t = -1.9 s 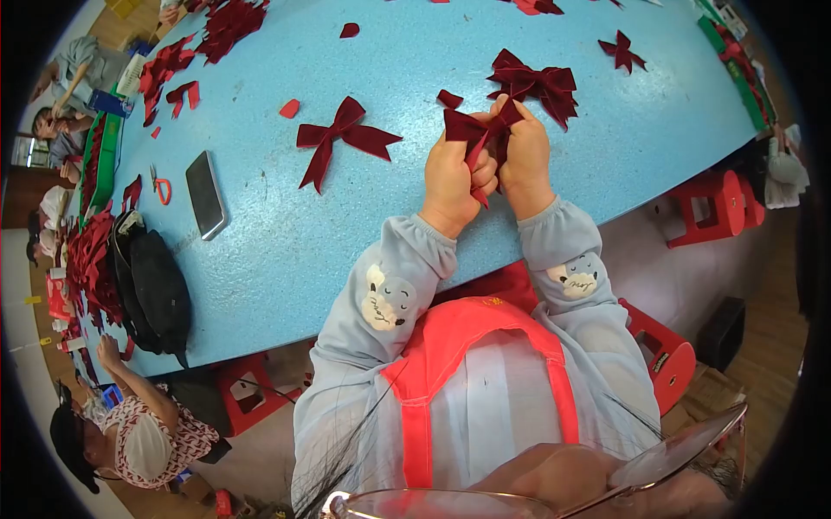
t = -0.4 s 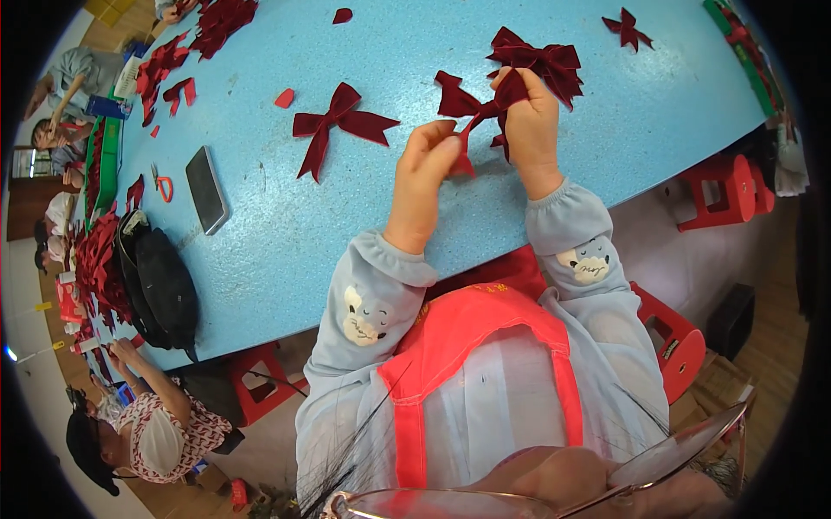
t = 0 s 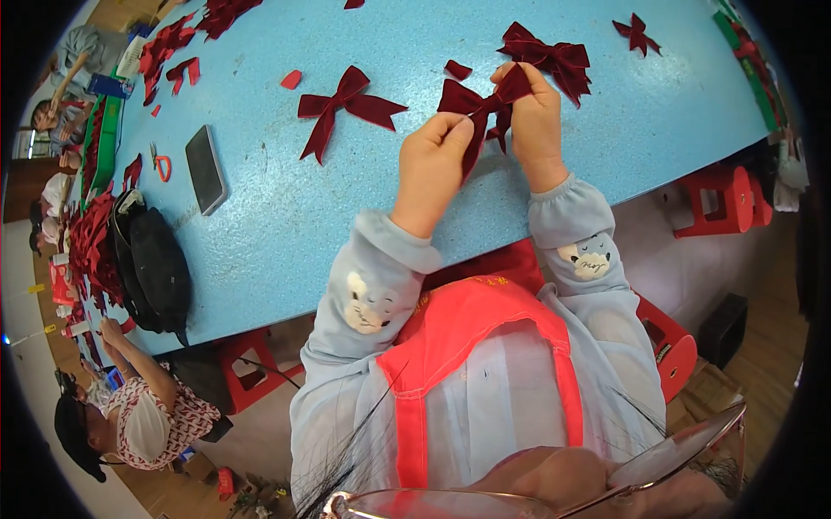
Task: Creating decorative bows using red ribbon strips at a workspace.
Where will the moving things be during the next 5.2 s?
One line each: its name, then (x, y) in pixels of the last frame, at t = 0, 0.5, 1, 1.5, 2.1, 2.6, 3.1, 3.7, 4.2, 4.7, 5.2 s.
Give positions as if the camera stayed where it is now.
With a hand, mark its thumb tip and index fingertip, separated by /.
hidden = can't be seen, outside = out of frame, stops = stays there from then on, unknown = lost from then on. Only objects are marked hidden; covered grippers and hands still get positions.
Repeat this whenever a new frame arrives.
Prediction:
dark red velvet ribbon bow: (490, 104) (481, 108) (479, 111) (472, 119) (465, 114) (456, 112) (468, 113) (461, 113) (435, 115) (446, 125) (433, 116)
left hand: (467, 121)/(464, 118) (470, 126)/(481, 126) (456, 117)/(458, 105) (454, 122)/(458, 112) (452, 115)/(452, 119) (433, 107)/(433, 117) (449, 105)/(458, 114) (451, 107)/(458, 111) (421, 105)/(429, 117) (432, 114)/(439, 128) (426, 116)/(431, 119)
right hand: (508, 76)/(496, 76) (494, 79)/(481, 76) (495, 72)/(478, 80) (482, 85)/(469, 94) (485, 88)/(476, 94) (480, 91)/(471, 94) (487, 86)/(477, 91) (482, 85)/(468, 93) (461, 128)/(445, 102) (448, 127)/(455, 118) (470, 105)/(456, 84)

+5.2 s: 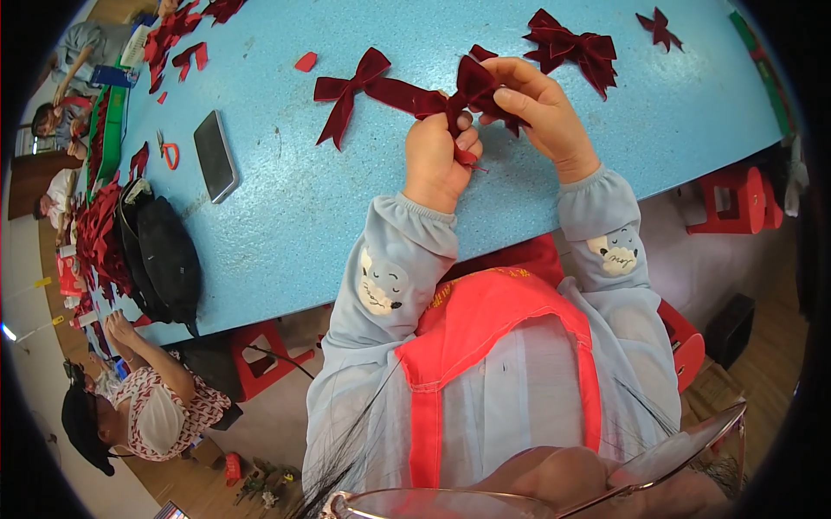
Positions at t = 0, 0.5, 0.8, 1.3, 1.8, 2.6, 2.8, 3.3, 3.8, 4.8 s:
dark red velvet ribbon bow: (457, 103) (472, 106) (473, 100) (485, 93) (471, 104) (443, 113) (457, 117) (479, 125) (488, 127) (503, 127)
left hand: (449, 101)/(454, 105) (460, 109)/(467, 102) (450, 123)/(454, 112) (441, 128)/(451, 111) (448, 108)/(442, 99) (424, 87)/(443, 88) (449, 93)/(459, 103) (471, 103)/(482, 116) (494, 116)/(486, 119) (499, 115)/(502, 118)
right hand: (497, 92)/(482, 70) (505, 80)/(490, 69) (512, 76)/(497, 68) (529, 74)/(514, 66) (508, 82)/(493, 72) (477, 133)/(465, 123) (498, 114)/(480, 90) (502, 113)/(481, 77) (497, 101)/(483, 78) (524, 98)/(510, 72)

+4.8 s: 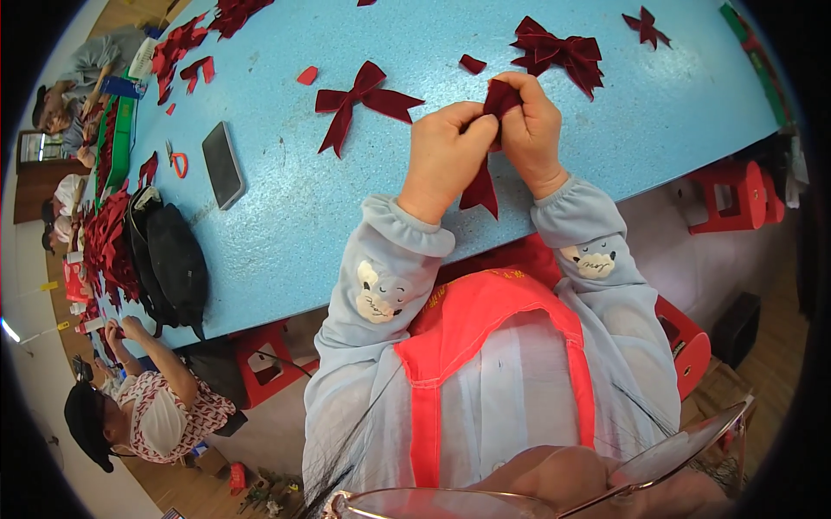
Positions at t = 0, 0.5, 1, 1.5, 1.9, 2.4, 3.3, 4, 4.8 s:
dark red velvet ribbon bow: (492, 132) (472, 143) (469, 137) (469, 134) (471, 137) (467, 135) (476, 119) (489, 136) (473, 141)
left hand: (487, 122)/(491, 125) (470, 139)/(487, 142) (464, 137)/(474, 135) (467, 112)/(465, 107) (457, 106)/(459, 103) (451, 105)/(454, 108) (470, 137)/(466, 127) (479, 145)/(476, 129) (468, 134)/(459, 130)
right hand: (511, 104)/(497, 80) (494, 127)/(482, 111) (484, 115)/(465, 106) (474, 105)/(471, 102) (478, 101)/(473, 94) (480, 101)/(475, 92) (499, 106)/(503, 108) (503, 128)/(523, 137) (492, 136)/(490, 114)

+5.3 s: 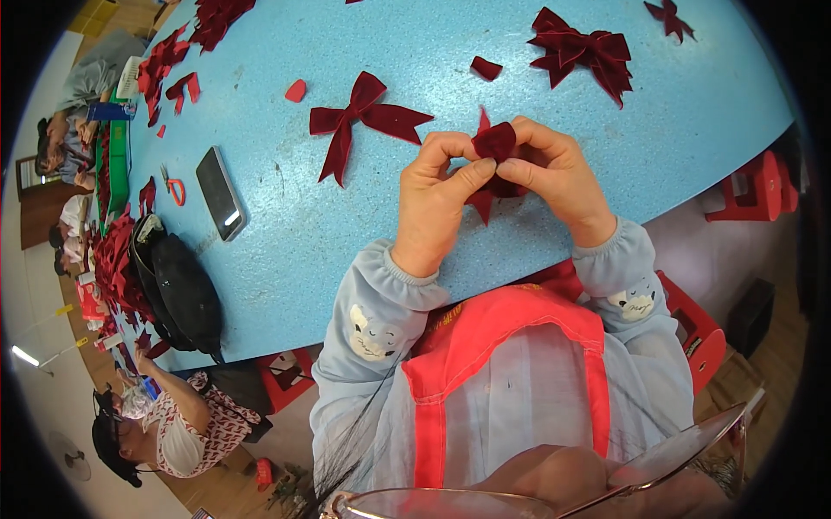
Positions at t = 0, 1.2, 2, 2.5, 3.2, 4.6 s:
dark red velvet ribbon bow: (495, 166) (485, 170) (493, 158) (505, 153) (496, 189) (478, 186)
left hand: (490, 164)/(480, 153) (489, 154)/(486, 154) (443, 150)/(437, 142) (499, 182)/(497, 160) (474, 185)/(494, 181) (469, 199)/(460, 184)
right hand: (503, 172)/(500, 155) (499, 166)/(496, 155) (510, 139)/(508, 134) (521, 131)/(522, 128) (522, 169)/(513, 155) (494, 179)/(487, 170)

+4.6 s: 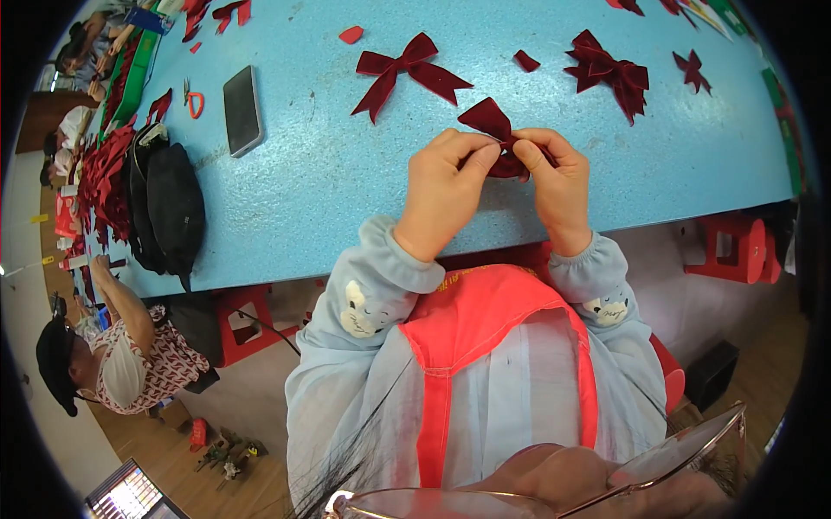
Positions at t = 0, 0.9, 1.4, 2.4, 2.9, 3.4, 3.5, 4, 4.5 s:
dark red velvet ribbon bow: (505, 145) (480, 143) (465, 131) (487, 131) (482, 137) (475, 119) (475, 119) (488, 121) (488, 128)
left hand: (496, 153)/(490, 139) (464, 156)/(465, 136) (428, 167)/(443, 148) (484, 133)/(476, 134) (491, 138)/(478, 142) (492, 132)/(490, 111) (493, 133)/(489, 109) (486, 115)/(498, 121) (479, 128)/(493, 132)
right hand: (520, 143)/(515, 136) (529, 136)/(527, 123) (528, 156)/(514, 133) (497, 100)/(495, 101) (491, 107)/(487, 107) (491, 109)/(490, 109) (488, 109)/(488, 109) (500, 90)/(495, 91) (503, 90)/(497, 95)

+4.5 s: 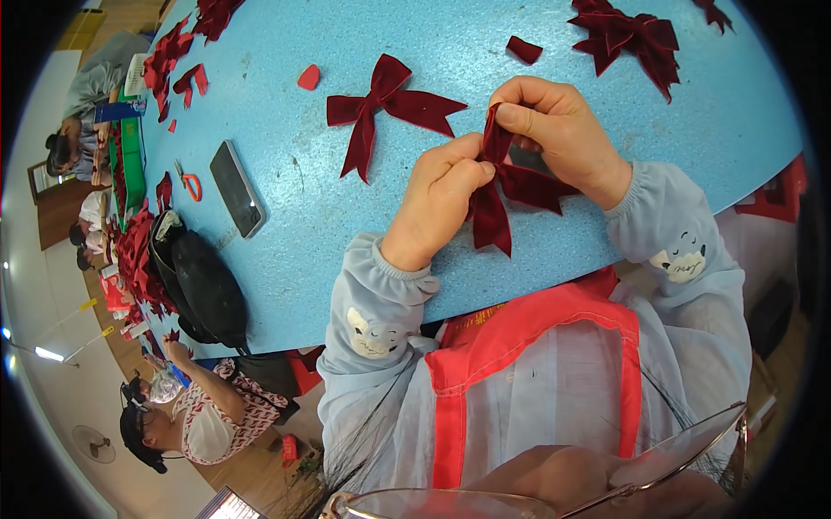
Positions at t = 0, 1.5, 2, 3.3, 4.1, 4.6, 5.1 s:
dark red velvet ribbon bow: (495, 165) (484, 148) (488, 144) (471, 157) (482, 167) (495, 135) (496, 143)
left hand: (484, 167)/(503, 161) (445, 167)/(442, 151) (483, 186)/(490, 157) (460, 167)/(457, 159) (466, 173)/(462, 161) (487, 154)/(495, 165) (480, 142)/(501, 151)
right hand: (500, 112)/(494, 118) (517, 188)/(486, 179) (526, 100)/(508, 89) (492, 163)/(486, 143) (495, 164)/(501, 152) (491, 123)/(498, 120) (492, 114)/(492, 116)

